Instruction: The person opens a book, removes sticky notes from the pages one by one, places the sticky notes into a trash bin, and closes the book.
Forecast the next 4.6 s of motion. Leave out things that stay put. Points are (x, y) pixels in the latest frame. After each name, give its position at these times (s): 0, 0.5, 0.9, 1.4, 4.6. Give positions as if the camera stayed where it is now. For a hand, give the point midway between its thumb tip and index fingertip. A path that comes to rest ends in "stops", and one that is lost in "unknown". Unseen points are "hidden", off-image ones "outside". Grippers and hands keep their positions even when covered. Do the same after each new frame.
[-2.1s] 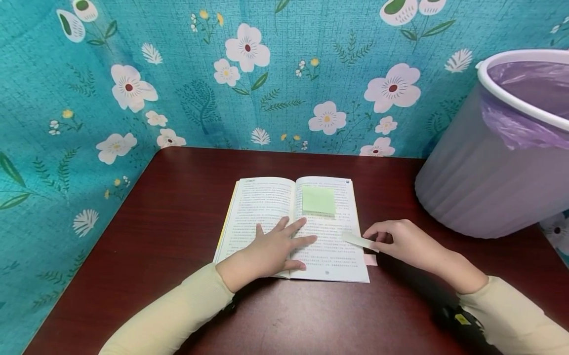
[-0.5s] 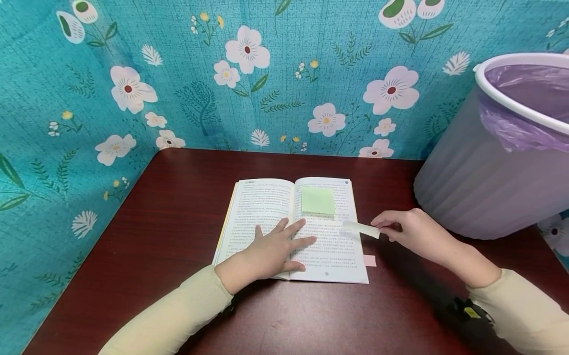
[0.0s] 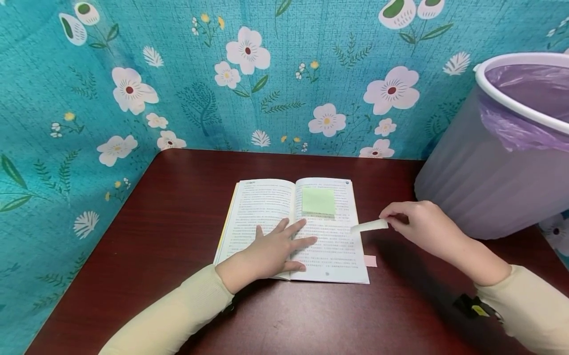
pale yellow sticky note strip: (369, 226) (379, 213) (393, 201) (421, 174) hidden
right hand: (390, 222) (403, 210) (422, 201) (456, 178) unknown

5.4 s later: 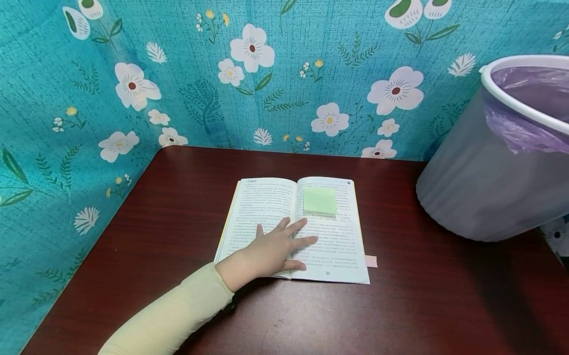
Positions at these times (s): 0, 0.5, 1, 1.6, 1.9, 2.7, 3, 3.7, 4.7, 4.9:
green square sticky note: (319, 200) (319, 200) (319, 200) (319, 200) (319, 200) (319, 200) (319, 200) (320, 196) (323, 193) (328, 190)

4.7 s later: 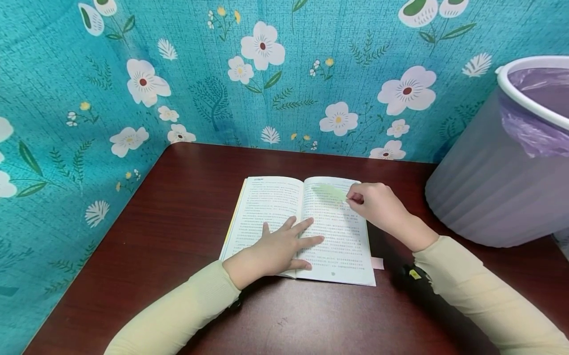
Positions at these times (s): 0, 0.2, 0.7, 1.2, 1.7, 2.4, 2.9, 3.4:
green square sticky note: (331, 193) (335, 190) (349, 189) (356, 187) (364, 187) (388, 166) (433, 144) (489, 110)
right hand: (354, 202) (359, 200) (372, 197) (377, 194) (387, 192) (417, 178) (463, 161) (528, 130)

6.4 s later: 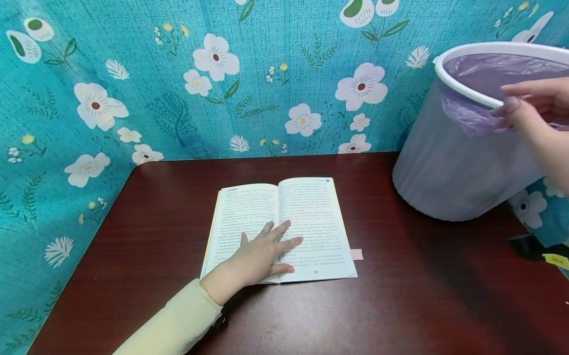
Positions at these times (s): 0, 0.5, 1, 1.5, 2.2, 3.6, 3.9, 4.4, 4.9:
pink sticky note strip: (357, 254) (357, 254) (357, 254) (357, 254) (357, 254) (348, 247) (337, 248) stops
right hand: (509, 91) (445, 127) (396, 163) (352, 205) (353, 242) (350, 248) stops

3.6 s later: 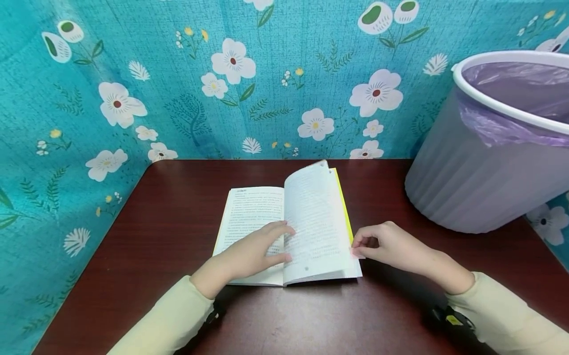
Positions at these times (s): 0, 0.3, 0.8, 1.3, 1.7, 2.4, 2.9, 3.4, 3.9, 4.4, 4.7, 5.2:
pink sticky note strip: (357, 253) (346, 253) (347, 255) (345, 255) (346, 255) (350, 256) (350, 257) (350, 260) (354, 259) (355, 246) (356, 240) (371, 218)
left hand: (297, 246) (277, 230) (228, 217) (251, 226) (293, 248) (304, 259) stops
right hand: (360, 255) (361, 255) (361, 256) (360, 258) (360, 258) (364, 257) (363, 259) (365, 265) (371, 261) (372, 251) (376, 244) (391, 222)

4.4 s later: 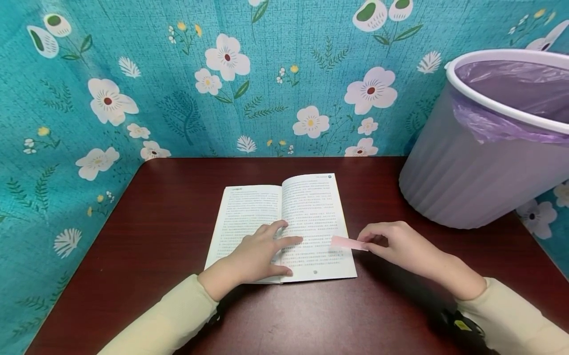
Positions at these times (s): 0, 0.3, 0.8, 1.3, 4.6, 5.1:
pink sticky note strip: (350, 244) (352, 237) (366, 215) (382, 190) hidden hidden
right hand: (368, 247) (371, 241) (386, 219) (406, 194) unknown

